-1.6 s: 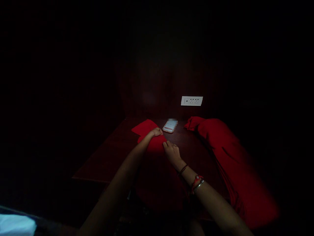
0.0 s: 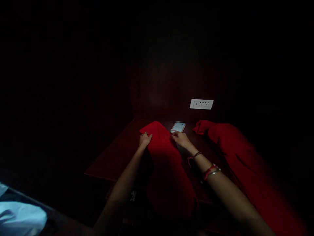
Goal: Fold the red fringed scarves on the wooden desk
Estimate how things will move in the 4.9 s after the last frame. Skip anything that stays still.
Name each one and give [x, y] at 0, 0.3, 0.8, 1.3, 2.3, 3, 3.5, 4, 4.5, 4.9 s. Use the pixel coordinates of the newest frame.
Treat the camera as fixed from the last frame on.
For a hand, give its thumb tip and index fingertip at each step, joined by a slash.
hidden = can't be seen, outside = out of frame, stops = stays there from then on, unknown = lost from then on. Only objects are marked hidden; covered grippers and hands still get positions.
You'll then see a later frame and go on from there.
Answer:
left hand: [152, 135]/[150, 134] [155, 138]/[151, 133] [152, 135]/[151, 131] [156, 136]/[156, 136] [150, 135]/[149, 130] [155, 137]/[158, 133] [159, 135]/[160, 130] [159, 135]/[161, 131] [161, 149]/[161, 140] [162, 160]/[162, 147]
right hand: [172, 138]/[171, 137] [170, 135]/[170, 135] [175, 134]/[173, 133] [164, 139]/[163, 137] [156, 143]/[159, 135] [161, 145]/[161, 140] [161, 147]/[160, 139] [160, 148]/[158, 140] [166, 159]/[168, 147] [167, 169]/[170, 152]

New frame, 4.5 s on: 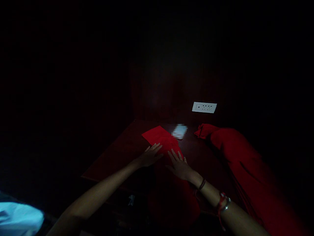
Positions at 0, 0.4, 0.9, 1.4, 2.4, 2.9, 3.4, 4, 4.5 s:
red fringed scarf: [170, 172] [170, 176] [171, 175] [178, 178] [179, 180] [180, 182] [179, 175] [177, 172] [178, 171]
left hand: [161, 153]/[162, 144] [162, 165]/[163, 152] [160, 179]/[156, 162] [169, 183]/[162, 161] [166, 191]/[162, 164] [167, 165]/[158, 151] [163, 143]/[156, 139] [171, 146]/[169, 145] [170, 139]/[168, 142]
right hand: [166, 164]/[169, 151] [168, 175]/[171, 157] [190, 183]/[187, 168] [198, 185]/[195, 169] [203, 197]/[195, 175] [197, 174]/[195, 162] unknown

